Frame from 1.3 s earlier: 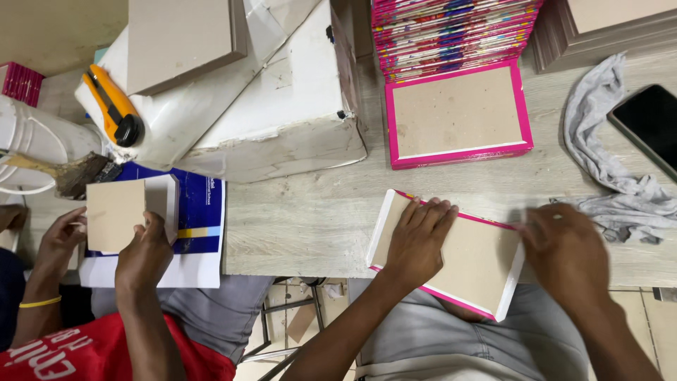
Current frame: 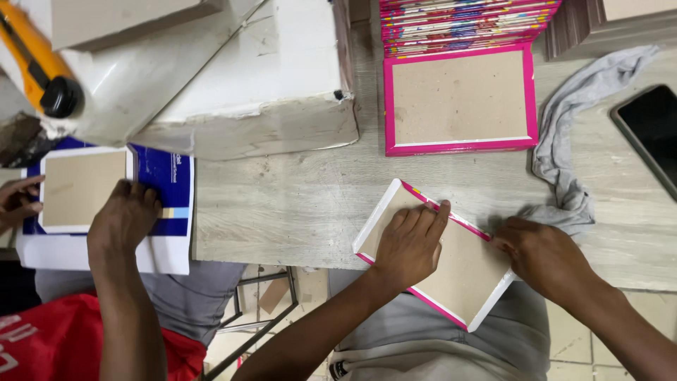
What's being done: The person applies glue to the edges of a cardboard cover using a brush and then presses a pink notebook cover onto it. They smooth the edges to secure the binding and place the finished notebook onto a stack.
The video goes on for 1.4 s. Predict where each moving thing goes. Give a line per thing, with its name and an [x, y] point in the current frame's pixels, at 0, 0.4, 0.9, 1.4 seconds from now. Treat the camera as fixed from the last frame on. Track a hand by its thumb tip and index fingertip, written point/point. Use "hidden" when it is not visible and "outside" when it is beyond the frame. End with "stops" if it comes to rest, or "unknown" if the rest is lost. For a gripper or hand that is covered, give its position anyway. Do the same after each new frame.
left hand: [433, 234]/[446, 202] [429, 234]/[440, 208] [430, 235]/[428, 200] [431, 231]/[425, 198]
right hand: [506, 247]/[496, 251] [576, 271]/[558, 276] [457, 214]/[452, 211] [448, 211]/[440, 201]

